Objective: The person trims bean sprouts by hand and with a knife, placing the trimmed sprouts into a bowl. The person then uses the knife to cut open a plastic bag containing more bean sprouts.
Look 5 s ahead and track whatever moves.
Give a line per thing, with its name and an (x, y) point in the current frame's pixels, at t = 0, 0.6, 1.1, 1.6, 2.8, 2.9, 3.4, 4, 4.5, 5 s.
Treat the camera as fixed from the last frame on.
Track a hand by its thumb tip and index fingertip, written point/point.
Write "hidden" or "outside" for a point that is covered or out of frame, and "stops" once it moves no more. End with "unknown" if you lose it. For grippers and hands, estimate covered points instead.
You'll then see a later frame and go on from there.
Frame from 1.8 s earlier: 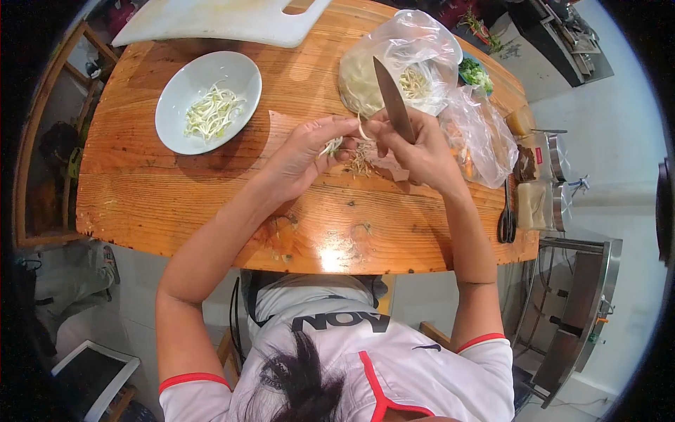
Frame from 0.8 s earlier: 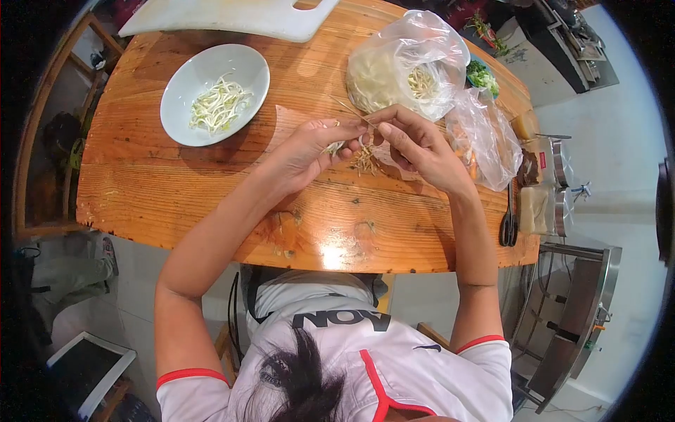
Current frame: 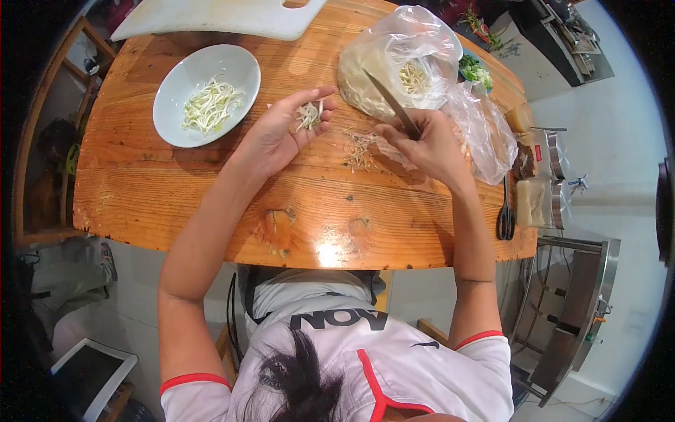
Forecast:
kitchen knife: (400, 112) (418, 69) (422, 68) (435, 69) (444, 52) (449, 47) (448, 65) (467, 59) (472, 63) (407, 77)
handful of bean sprouts: (308, 116) (309, 117) (312, 121) (314, 121) (314, 122) (314, 122) (316, 125) (317, 127) (319, 128) (323, 133)
left hand: (315, 90)/(330, 92) (305, 88)/(326, 97) (313, 93)/(330, 99) (318, 94)/(331, 100) (318, 94)/(333, 100) (319, 95)/(334, 101) (322, 96)/(337, 104) (326, 100)/(339, 107) (326, 99)/(339, 107) (350, 108)/(357, 109)
right hand: (383, 132)/(393, 136) (410, 74)/(417, 66) (413, 72)/(421, 66) (421, 76)/(431, 75) (424, 69)/(434, 68) (426, 67)/(435, 71) (428, 76)/(436, 83) (433, 59)/(437, 67) (435, 57)/(438, 66) (369, 92)/(375, 104)

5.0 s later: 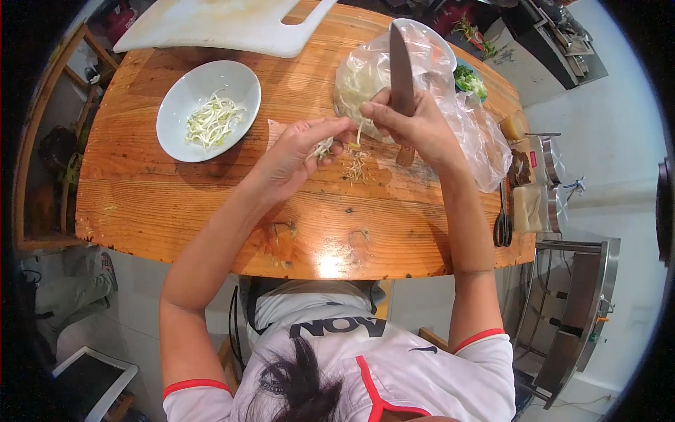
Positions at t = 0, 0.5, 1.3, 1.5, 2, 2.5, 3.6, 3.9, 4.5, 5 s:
kitchen knife: (402, 93) (392, 125) (359, 145) (359, 145) (374, 136) (435, 119) (446, 77) (381, 116) (350, 128) (348, 126)
handful of bean sprouts: (322, 149) (321, 153) (327, 160) (328, 162) (321, 146) (307, 130) (321, 147) (327, 153) (316, 146) (316, 148)
single bean sprout: (360, 132) (348, 143) (352, 153) (352, 154) (341, 139) hidden hidden hidden hidden hidden
single bean sprout: hidden hidden hidden hidden hidden hidden hidden (357, 147) (344, 132) (348, 139)
left hand: (348, 124)/(354, 125) (344, 129)/(349, 132) (348, 137)/(351, 140) (348, 137)/(352, 142) (337, 124)/(342, 129) (311, 102)/(324, 108) (338, 124)/(341, 125) (353, 134)/(353, 131) (330, 122)/(336, 122) (333, 127)/(338, 122)
right hand: (365, 108)/(371, 119) (403, 112)/(376, 104) (368, 157)/(361, 134) (367, 157)/(362, 136) (380, 147)/(371, 146) (414, 115)/(415, 105) (423, 95)/(423, 88) (366, 137)/(361, 130) (363, 125)/(352, 118) (359, 126)/(351, 119)

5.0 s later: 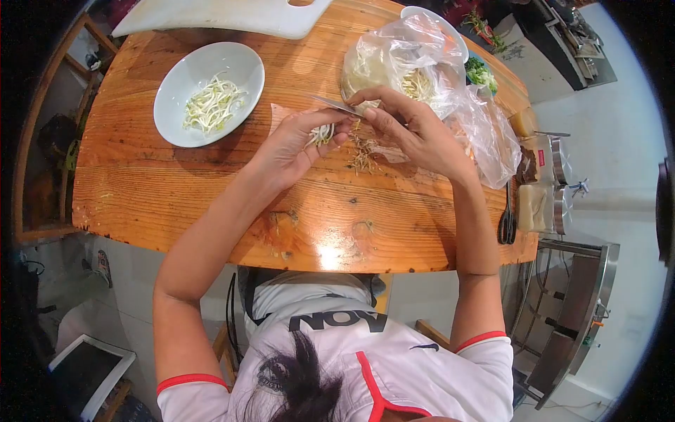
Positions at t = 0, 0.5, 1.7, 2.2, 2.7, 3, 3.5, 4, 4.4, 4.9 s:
kitchen knife: (356, 112) (359, 114) (429, 74) (423, 88) (457, 67) (454, 69) (397, 100) (398, 89) (353, 106) (352, 109)
handful of bean sprouts: (322, 134) (323, 138) (310, 117) (314, 121) (316, 122) (320, 127) (326, 137) (324, 139) (315, 131) (316, 134)
single bean sprout: hidden hidden hidden hidden hidden hidden (378, 135) (355, 138) (342, 121) (344, 125)
left hand: (340, 113)/(345, 108) (343, 118)/(348, 116) (321, 88)/(330, 94) (326, 94)/(336, 97) (329, 96)/(337, 99) (336, 101)/(345, 104) (353, 109)/(356, 113) (357, 122)/(359, 118) (337, 107)/(346, 109) (342, 112)/(348, 112)
right hand: (369, 112)/(360, 106) (367, 114)/(363, 113) (410, 94)/(411, 93) (412, 89)/(417, 80) (440, 82)/(442, 79) (442, 84)/(446, 78) (392, 134)/(390, 128) (378, 110)/(373, 86) (369, 111)/(356, 97) (365, 116)/(358, 107)

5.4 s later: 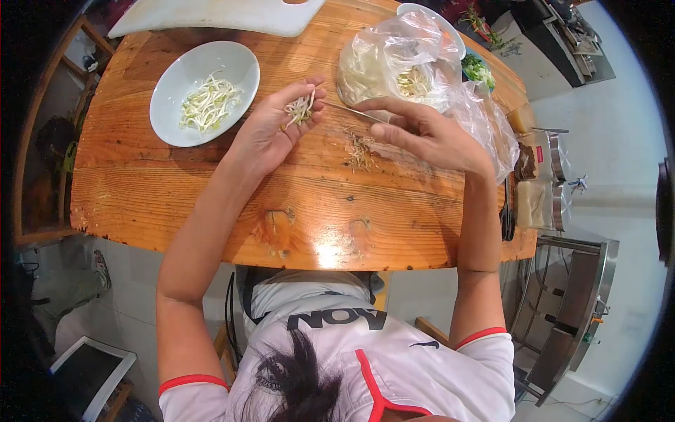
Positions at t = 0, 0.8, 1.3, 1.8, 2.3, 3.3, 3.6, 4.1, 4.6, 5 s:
kitchen knife: (371, 117) (414, 84) (406, 78) (404, 86) (425, 90) (409, 85) (434, 85) (443, 71) (400, 104) (390, 79)
handful of bean sprouts: (299, 110) (300, 111) (304, 115) (312, 118) (313, 120) (313, 120) (313, 119) (322, 136) (327, 141) (319, 139)
single bean sprout: hidden hidden hidden hidden hidden hidden hidden hidden (365, 135) (349, 130)
left hand: (310, 83)/(320, 82) (300, 80)/(316, 85) (306, 85)/(321, 89) (301, 83)/(335, 92) (307, 86)/(336, 96) (315, 89)/(336, 96) (315, 89)/(337, 96) (343, 106)/(351, 110) (356, 113)/(357, 122) (350, 114)/(354, 110)
right hand: (375, 127)/(367, 116) (405, 95)/(408, 80) (401, 94)/(405, 81) (389, 93)/(397, 80) (404, 82)/(405, 78) (399, 91)/(400, 83) (410, 80)/(416, 76) (415, 97)/(421, 94) (382, 133)/(381, 128) (388, 91)/(380, 73)

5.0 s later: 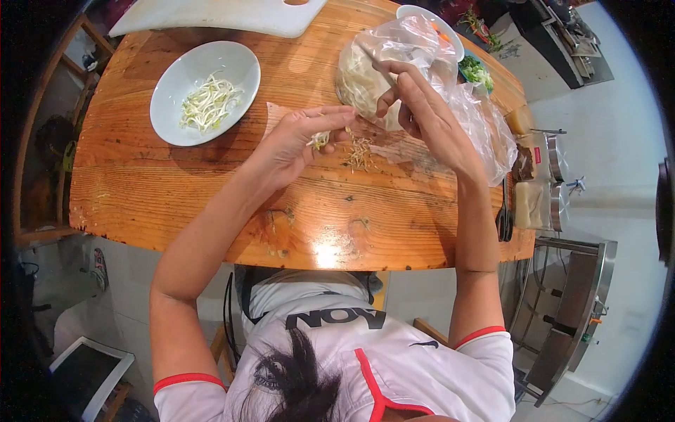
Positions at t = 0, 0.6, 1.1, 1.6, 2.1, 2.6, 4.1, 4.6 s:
kitchen knife: (390, 80) (353, 112) (349, 118) (348, 118) (374, 121) (406, 107) (388, 110) (376, 110)
handful of bean sprouts: (319, 139) (314, 135) (316, 140) (316, 141) (298, 112) (304, 113) (331, 136) (319, 136)
single bean sprout: hidden hidden hidden hidden hidden hidden (369, 145) (349, 124)
left hand: (350, 114)/(353, 111) (339, 117)/(341, 111) (343, 119)/(346, 119) (343, 121)/(342, 121) (316, 87)/(321, 87) (313, 89)/(325, 90) (361, 143)/(364, 135) (346, 111)/(351, 112)
right hand: (388, 92)/(380, 74) (366, 114)/(356, 101) (365, 118)/(354, 112) (365, 120)/(358, 115) (382, 130)/(366, 114) (391, 129)/(391, 126) (376, 134)/(371, 134) (392, 100)/(372, 98)

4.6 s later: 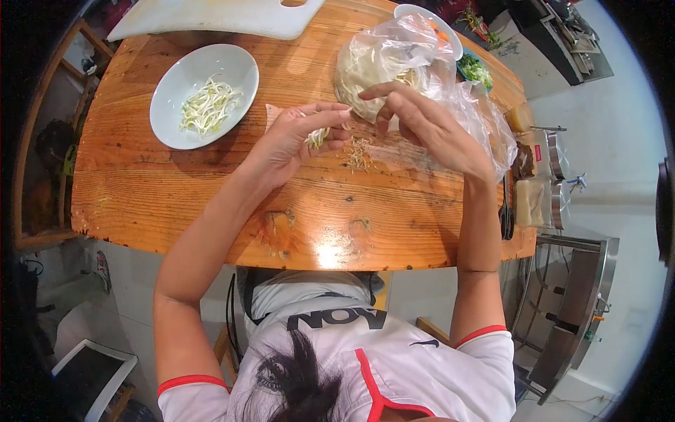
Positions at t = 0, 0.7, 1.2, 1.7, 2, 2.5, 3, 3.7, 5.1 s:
kitchen knife: (374, 111) (354, 113) (373, 114) (438, 85) (420, 82) (429, 67) (385, 116) (408, 83) (375, 146)
handful of bean sprouts: (317, 137) (316, 137) (297, 115) (310, 118) (319, 124) (325, 136) (318, 132) (324, 141) (342, 161)
single bean sprout: hidden hidden hidden hidden hidden hidden (356, 119) (364, 135) (363, 164)
left hand: (344, 112)/(349, 113) (338, 114)/(347, 116) (321, 88)/(322, 88) (322, 99)/(327, 97) (332, 105)/(336, 106) (344, 109)/(348, 114) (343, 106)/(347, 107) (359, 135)/(362, 130) (357, 143)/(360, 141)
right hand: (389, 101)/(369, 98) (367, 119)/(356, 106) (385, 121)/(382, 127) (425, 96)/(429, 91) (424, 95)/(429, 90) (410, 100)/(414, 95) (377, 133)/(375, 119) (385, 106)/(385, 71) (388, 158)/(386, 141)

